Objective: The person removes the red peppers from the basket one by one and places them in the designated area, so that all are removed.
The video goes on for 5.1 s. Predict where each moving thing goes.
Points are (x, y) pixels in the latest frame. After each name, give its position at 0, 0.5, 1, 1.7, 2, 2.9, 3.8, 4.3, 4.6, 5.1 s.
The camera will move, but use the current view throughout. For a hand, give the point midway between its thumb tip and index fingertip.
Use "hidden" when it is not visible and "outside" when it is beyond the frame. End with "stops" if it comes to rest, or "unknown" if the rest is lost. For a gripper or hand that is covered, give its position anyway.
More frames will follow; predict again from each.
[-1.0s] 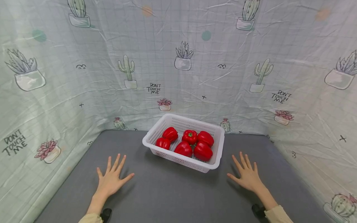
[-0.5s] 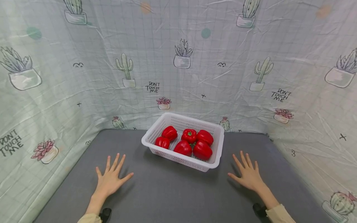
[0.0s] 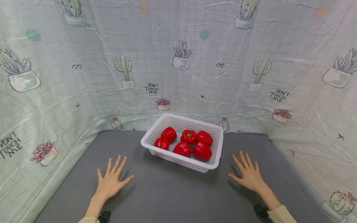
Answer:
right hand: (230, 165) (231, 167) (230, 166) (219, 161) (212, 156) (204, 148) (199, 145) (196, 147) (195, 148) (196, 150)

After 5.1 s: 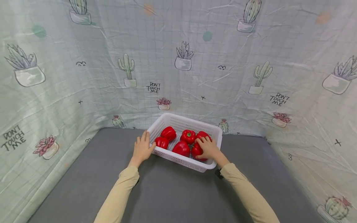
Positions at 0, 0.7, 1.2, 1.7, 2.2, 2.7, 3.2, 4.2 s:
red bell pepper: (199, 150) (198, 148) (199, 144) (204, 141) (212, 138) (220, 137) (229, 139) (237, 141)
right hand: (195, 151) (196, 150) (197, 145) (202, 142) (208, 139) (218, 137) (227, 139) (237, 140)

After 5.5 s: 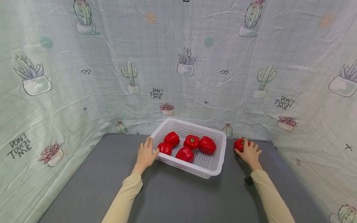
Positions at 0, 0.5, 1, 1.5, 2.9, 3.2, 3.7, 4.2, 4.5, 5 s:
right hand: (240, 145) (240, 145) (241, 145) (242, 144) (222, 144) (215, 144) (210, 141) (206, 141) (204, 142) (202, 143)

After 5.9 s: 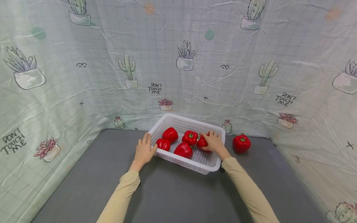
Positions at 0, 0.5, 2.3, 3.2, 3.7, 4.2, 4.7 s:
red bell pepper: (203, 142) (203, 142) (210, 140) (216, 141) (224, 142) (233, 144) (243, 146)
right hand: (200, 142) (200, 142) (207, 139) (214, 139) (222, 140) (232, 142) (242, 143)

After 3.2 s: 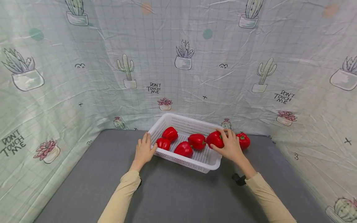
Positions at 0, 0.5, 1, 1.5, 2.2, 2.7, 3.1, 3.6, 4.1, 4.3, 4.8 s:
red bell pepper: (215, 140) (224, 140) (233, 143) (242, 144) (254, 144) (259, 142) (260, 140) (260, 140) (258, 144) stops
right hand: (213, 138) (222, 139) (232, 140) (242, 142) (253, 141) (259, 138) (260, 136) (259, 135) (257, 139) (257, 140) (258, 146)

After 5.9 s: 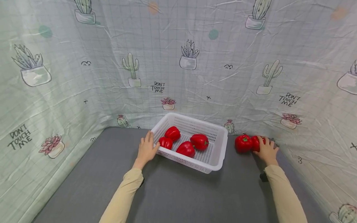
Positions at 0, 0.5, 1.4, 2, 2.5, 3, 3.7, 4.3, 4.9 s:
right hand: (256, 144) (256, 144) (253, 145) (242, 147) (223, 151) (205, 150) (188, 145) (184, 145) (184, 149)

